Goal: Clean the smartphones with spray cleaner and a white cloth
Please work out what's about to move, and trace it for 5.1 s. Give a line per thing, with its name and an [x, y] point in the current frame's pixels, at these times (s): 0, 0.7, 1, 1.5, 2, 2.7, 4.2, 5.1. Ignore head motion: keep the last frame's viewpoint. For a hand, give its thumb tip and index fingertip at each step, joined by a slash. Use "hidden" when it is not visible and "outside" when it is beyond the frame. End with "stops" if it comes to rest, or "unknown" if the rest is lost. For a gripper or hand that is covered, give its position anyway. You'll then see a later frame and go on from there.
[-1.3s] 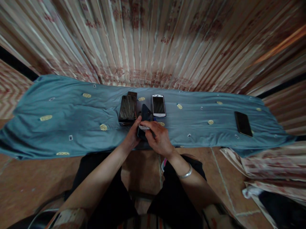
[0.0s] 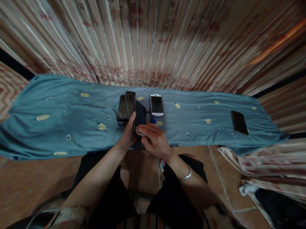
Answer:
blue smartphone: [140, 118] [134, 116] [133, 115] [135, 116] [138, 118] [140, 120] [144, 124] [144, 124]
small white cloth: [140, 133] [139, 133] [142, 132] [144, 128] [146, 125] [151, 119] [155, 115] [150, 119]
left hand: [134, 111]/[144, 117] [126, 110]/[137, 113] [125, 110]/[137, 111] [128, 110]/[139, 112] [132, 112]/[139, 114] [135, 114]/[142, 115] [141, 117]/[150, 119] [141, 117]/[146, 120]
right hand: [143, 135]/[132, 134] [142, 135]/[133, 134] [145, 134]/[136, 133] [147, 131]/[138, 128] [150, 128]/[141, 124] [153, 124]/[146, 118] [158, 119]/[150, 114] [154, 122]/[145, 115]

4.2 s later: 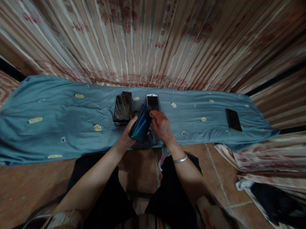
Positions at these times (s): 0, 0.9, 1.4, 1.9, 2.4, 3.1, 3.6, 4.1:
small white cloth: [152, 115] [147, 118] [145, 119] [140, 124] [137, 130] [138, 131] [144, 123] [145, 121]
left hand: [137, 117]/[147, 118] [138, 117]/[143, 119] [138, 116]/[141, 119] [136, 115]/[140, 118] [134, 115]/[140, 118] [132, 113]/[141, 115] [135, 114]/[140, 117] [135, 114]/[139, 117]
right hand: [154, 119]/[147, 114] [150, 121]/[142, 115] [149, 122]/[140, 116] [145, 128]/[135, 122] [141, 133]/[130, 128] [143, 134]/[131, 130] [147, 126]/[138, 121] [147, 125]/[139, 119]

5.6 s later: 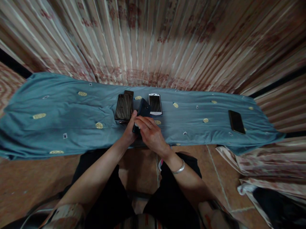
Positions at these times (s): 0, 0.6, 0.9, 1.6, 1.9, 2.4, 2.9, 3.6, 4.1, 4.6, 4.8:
blue smartphone: [142, 117] [142, 121] [146, 126] [147, 126] [143, 122] [138, 118] [135, 117] [131, 114] [131, 113] [135, 118] [137, 120]
small white cloth: [137, 124] [142, 117] [148, 113] [154, 110] [154, 111] [148, 115] [142, 124] [140, 133] [133, 133] [137, 122] [140, 118]
left hand: [135, 111]/[140, 115] [139, 113]/[144, 115] [146, 118]/[150, 120] [147, 118]/[151, 128] [141, 115]/[148, 121] [135, 111]/[140, 114] unknown
right hand: [143, 126]/[131, 121] [145, 120]/[136, 114] [152, 116]/[144, 109] [156, 114]/[149, 107] [155, 114]/[150, 107] [149, 117]/[144, 111] [144, 127]/[136, 121] [140, 133]/[135, 131] [133, 131]/[129, 129] [137, 121]/[132, 117] [141, 117]/[136, 113]

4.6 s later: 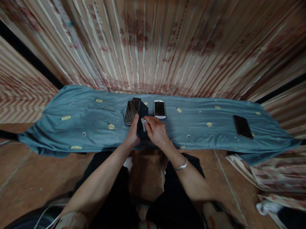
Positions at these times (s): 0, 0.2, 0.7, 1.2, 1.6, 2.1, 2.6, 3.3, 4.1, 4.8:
blue smartphone: [142, 120] [144, 121] [148, 127] [149, 128] [147, 125] [149, 128] [147, 125] [146, 122] [149, 125] [148, 125]
small white cloth: [144, 123] [146, 120] [154, 116] [156, 115] [151, 119] [157, 115] [158, 117] [154, 119] [159, 117] [155, 116]
right hand: [144, 122]/[140, 119] [147, 119]/[143, 116] [154, 114]/[150, 111] [157, 114]/[152, 110] [152, 118]/[147, 115] [159, 115]/[153, 110] [160, 117]/[155, 112] [155, 118]/[151, 115] [160, 116]/[155, 113] [156, 118]/[151, 114]

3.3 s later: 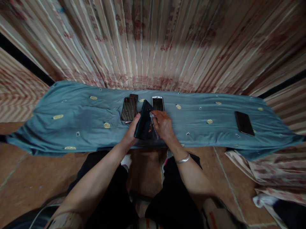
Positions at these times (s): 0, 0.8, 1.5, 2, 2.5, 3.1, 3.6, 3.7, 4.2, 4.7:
blue smartphone: [143, 120] [147, 124] [146, 124] [143, 122] [144, 120] [143, 119] [142, 116] [141, 116] [137, 113] [140, 117]
small white cloth: [152, 117] [157, 114] [152, 114] [150, 116] [149, 117] [143, 124] [137, 132] [138, 133] [145, 129] [150, 123]
left hand: [140, 112]/[149, 116] [144, 117]/[152, 122] [144, 116]/[149, 121] [140, 113]/[146, 116] [141, 113]/[147, 116] [138, 112]/[143, 115] [135, 114]/[142, 111] [134, 112]/[144, 113] [128, 105]/[141, 111] [133, 111]/[139, 114]
right hand: [153, 116]/[149, 113] [158, 114]/[153, 110] [154, 116]/[148, 111] [152, 118]/[146, 113] [150, 119]/[144, 115] [145, 126]/[139, 121] [140, 133]/[132, 130] [141, 133]/[132, 131] [148, 131]/[140, 127] [151, 125]/[145, 120]

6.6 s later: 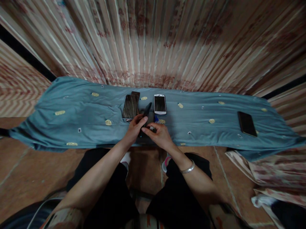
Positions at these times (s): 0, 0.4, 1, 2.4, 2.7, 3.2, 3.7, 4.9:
blue smartphone: [145, 118] [146, 118] [147, 123] [145, 124] [146, 122] [147, 121] [147, 120] [149, 115]
small white cloth: [153, 128] [154, 130] [155, 138] hidden hidden hidden hidden [159, 135]
right hand: [140, 129]/[144, 132] [148, 128]/[148, 131] [151, 129]/[151, 134] [146, 137]/[152, 127] [148, 136]/[152, 126] [148, 133]/[153, 125] [149, 131]/[154, 125] [151, 124]/[153, 127]

